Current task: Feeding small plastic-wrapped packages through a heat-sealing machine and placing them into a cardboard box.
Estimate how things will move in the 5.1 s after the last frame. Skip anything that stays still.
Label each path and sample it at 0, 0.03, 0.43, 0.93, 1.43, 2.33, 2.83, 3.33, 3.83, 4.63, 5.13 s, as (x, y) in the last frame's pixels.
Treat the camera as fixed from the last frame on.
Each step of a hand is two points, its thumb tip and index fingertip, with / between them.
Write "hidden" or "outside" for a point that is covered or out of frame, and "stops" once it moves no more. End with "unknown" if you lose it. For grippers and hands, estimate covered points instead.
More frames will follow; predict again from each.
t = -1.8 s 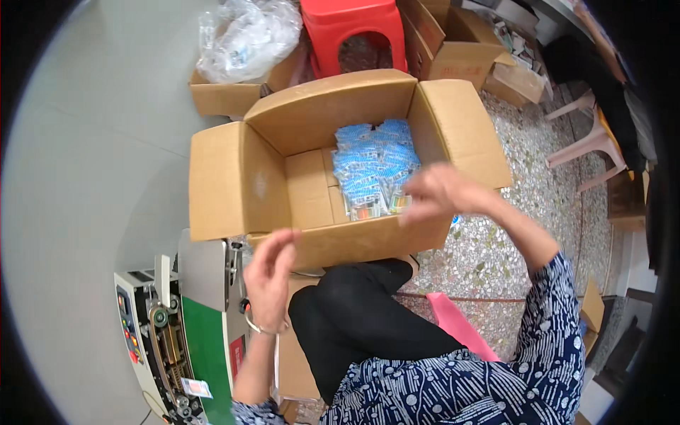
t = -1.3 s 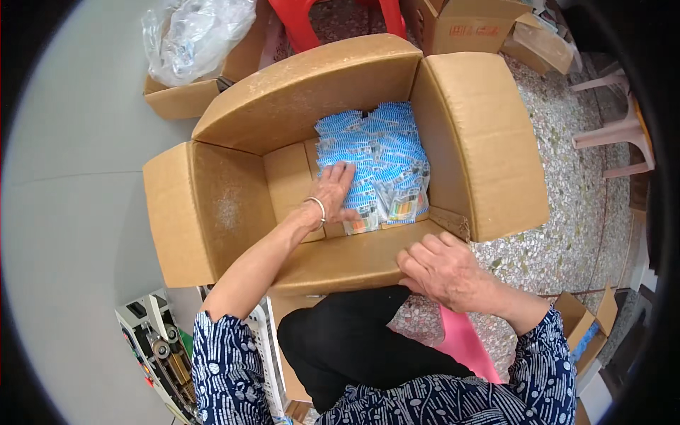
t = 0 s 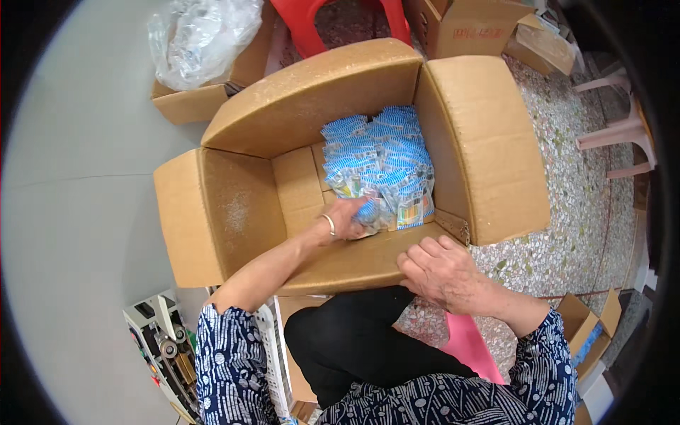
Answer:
bunch of blue-edged plastic packets: (367, 210) (361, 211) (257, 402) outside outside outside outside outside outside outside outside
large open cardboard box: (340, 172) (338, 173) (336, 204) (320, 257) (305, 256) stops
small blue-edged plastic packet: hidden hidden hidden hidden hidden outside outside outside outside outside (164, 420)
left hand: (359, 230)/(362, 201) (353, 229)/(356, 200) (263, 405)/(255, 363) outside outside outside outside outside outside outside outside
right hand: (410, 282)/(408, 263) (410, 286)/(408, 267) (413, 332)/(418, 317) (377, 400)/(373, 379) outside outside outside outside outside outside (172, 402)/(169, 395)

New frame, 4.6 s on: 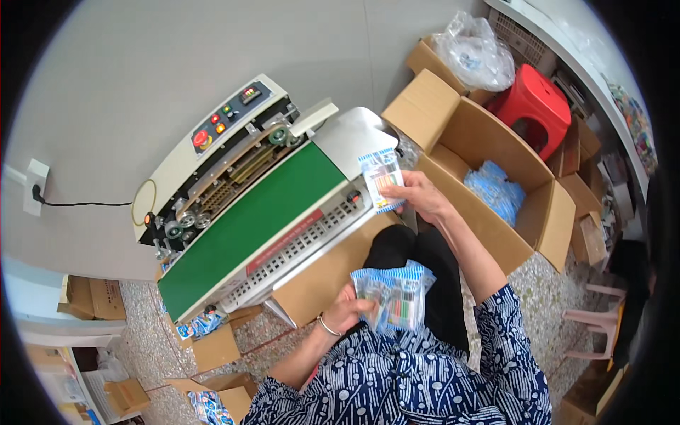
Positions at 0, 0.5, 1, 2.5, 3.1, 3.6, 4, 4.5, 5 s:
bunch of blue-edged plastic packets: (391, 297) (364, 284) (362, 283) (321, 206) (320, 220) (322, 225) (310, 204) (304, 193) (295, 176)
small blue-edged plastic packet: (382, 180) (309, 128) (295, 133) (191, 234) (191, 234) hidden hidden hidden hidden
small blue-edged plastic packet: hidden hidden hidden (329, 180) (312, 129) (286, 154) (247, 181) stops
small blue-edged plastic packet: hidden hidden hidden hidden hidden hidden (317, 200) (311, 181) (291, 131)
left hand: (370, 304)/(379, 281) (341, 292)/(351, 269) (338, 288)/(346, 267) (309, 219)/(308, 201) (301, 239)/(300, 215) (304, 241)/(305, 219) (292, 220)/(293, 203) (297, 205)/(294, 185) (287, 194)/(283, 176)
right hand: (384, 190)/(380, 188) (312, 139)/(313, 135) (297, 144)/(303, 138) (335, 183)/(333, 188) (320, 124)/(319, 129) (287, 147)/(296, 150) (319, 161)/(321, 177) (314, 178)/(326, 170) (319, 131)/(327, 139)

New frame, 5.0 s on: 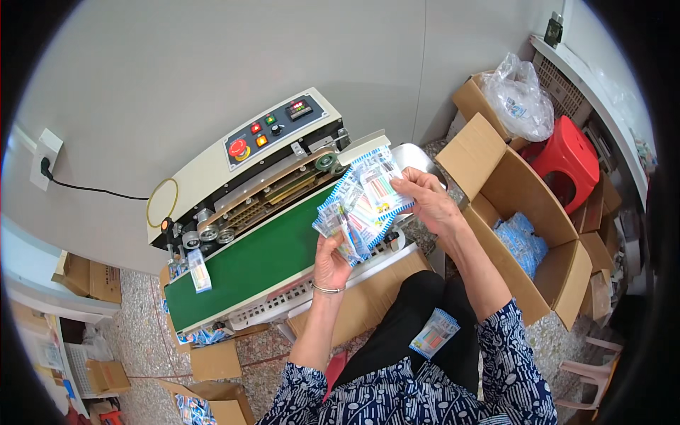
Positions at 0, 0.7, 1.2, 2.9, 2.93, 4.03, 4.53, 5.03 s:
bunch of blue-edged plastic packets: (352, 219) (330, 243) (342, 265) (346, 272) (346, 271) (337, 243) (341, 232) (343, 227)
small blue-edged plastic packet: (382, 183) (401, 158) (362, 163) (198, 263) (198, 263) hidden hidden hidden
small blue-edged plastic packet: hidden (394, 192) (394, 192) (359, 166) (357, 167) (248, 240) stops
small blue-edged plastic packet: hidden hidden hidden hidden hidden hidden (353, 213) (358, 199)
left hand: (340, 238)/(337, 215) (324, 251)/(318, 230) (335, 274)/(332, 251) (339, 280)/(338, 259) (338, 280)/(338, 259) (333, 250)/(328, 230) (337, 239)/(330, 221) (343, 229)/(337, 212)
right hand: (394, 179)/(400, 189) (409, 161)/(420, 164) (367, 159)/(374, 167) (367, 167)/(369, 164) (365, 169)/(366, 165) (368, 230)/(368, 236) (370, 220)/(363, 226) (381, 201)/(371, 209)

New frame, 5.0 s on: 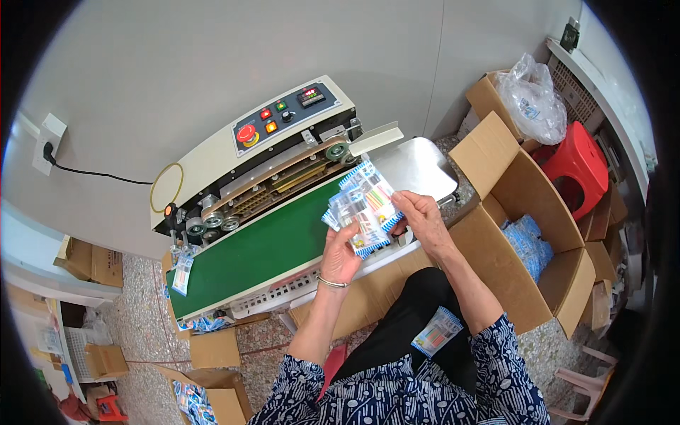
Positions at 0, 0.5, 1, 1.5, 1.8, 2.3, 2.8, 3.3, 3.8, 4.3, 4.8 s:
bunch of blue-edged plastic packets: (355, 221) (350, 215) (345, 233) (352, 218) (350, 220) (344, 230) (352, 236) (351, 213) (349, 224) (351, 236) (356, 207)
small blue-edged plastic packet: (374, 193) (390, 177) (377, 159) (341, 174) (341, 174) (341, 174) (341, 174) (341, 174) hidden hidden hidden
small blue-edged plastic packet: hidden (368, 203) (364, 222) (372, 211) (372, 204) (387, 162) (361, 166) (297, 202) stops
small blue-edged plastic packet: hidden hidden hidden hidden hidden (348, 231) (356, 236) (355, 211) (384, 176) (365, 167) (305, 196)
small blue-edged plastic packet: hidden hidden hidden hidden hidden hidden hidden hidden (354, 223) (356, 235) (364, 207)
left hand: (355, 224)/(349, 206) (347, 227)/(339, 206) (341, 245)/(333, 223) (347, 231)/(343, 210) (349, 229)/(345, 207) (345, 237)/(342, 218) (352, 241)/(347, 224) (355, 217)/(351, 200) (353, 223)/(344, 206) (355, 236)/(350, 220) (353, 201)/(354, 191)
right hand: (396, 197)/(385, 205) (414, 178)/(402, 184) (394, 158)/(385, 163) (382, 162)/(388, 159) (378, 205)/(374, 214) (391, 164)/(388, 174) (364, 168)/(364, 176) (378, 200)/(380, 207) (393, 177)/(393, 184) (372, 164)/(374, 170) (377, 207)/(388, 209)

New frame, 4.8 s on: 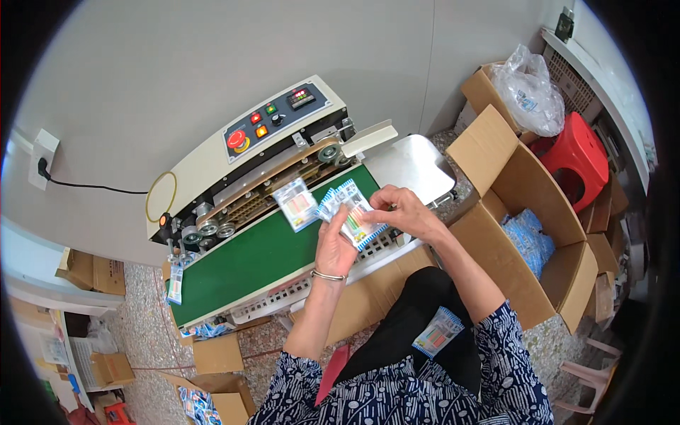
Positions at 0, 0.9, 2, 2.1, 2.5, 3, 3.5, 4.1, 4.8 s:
small blue-edged plastic packet: (355, 214) (371, 161) (267, 231) (267, 231) (267, 231) (267, 231) (267, 231) hidden hidden
small blue-edged plastic packet: hidden (343, 244) (380, 192) (381, 185) (370, 193) (373, 192) (368, 163) (328, 213) (328, 213)
left hand: (345, 208)/(346, 196) (348, 237)/(345, 226) (364, 217)/(365, 202) (362, 222)/(362, 206) (357, 218)/(357, 205) (359, 209)/(356, 199) (375, 264)/(370, 250) (413, 303)/(409, 289) (464, 344)/(464, 328)
right hand: (369, 213)/(382, 214) (381, 158)/(389, 160) (383, 199)/(380, 199) (385, 195)/(383, 195) (377, 198)/(371, 193) (379, 201)/(379, 200) (370, 169)/(373, 171) (366, 205)/(383, 193) (508, 326)/(501, 332)

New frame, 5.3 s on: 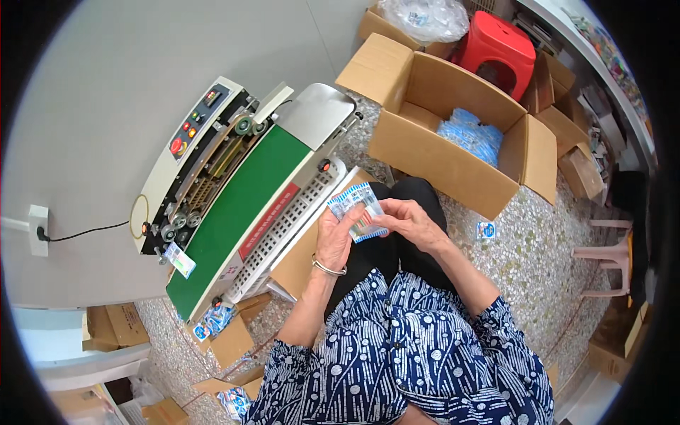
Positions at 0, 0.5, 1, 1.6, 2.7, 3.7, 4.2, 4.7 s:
small blue-edged plastic packet: hidden (343, 191) (333, 173) (291, 123) (242, 145) (173, 215) (173, 215) hidden
small blue-edged plastic packet: (358, 211) (343, 212) (320, 201) (300, 207) (279, 197) (254, 114) (249, 137) (266, 146)
left hand: (359, 207)/(355, 191) (336, 213)/(337, 200) (300, 194)/(310, 184) (291, 201)/(287, 191) (271, 193)/(270, 183) (329, 207)/(326, 193) (351, 199)/(348, 189) (376, 179)/(374, 171)
right hand: (376, 217)/(368, 214) (367, 202)/(357, 200) (341, 181)/(334, 181) (300, 130)/(297, 131) (236, 147)/(243, 147) (258, 115)/(261, 117) (253, 140)/(259, 134) (511, 96)/(525, 90)

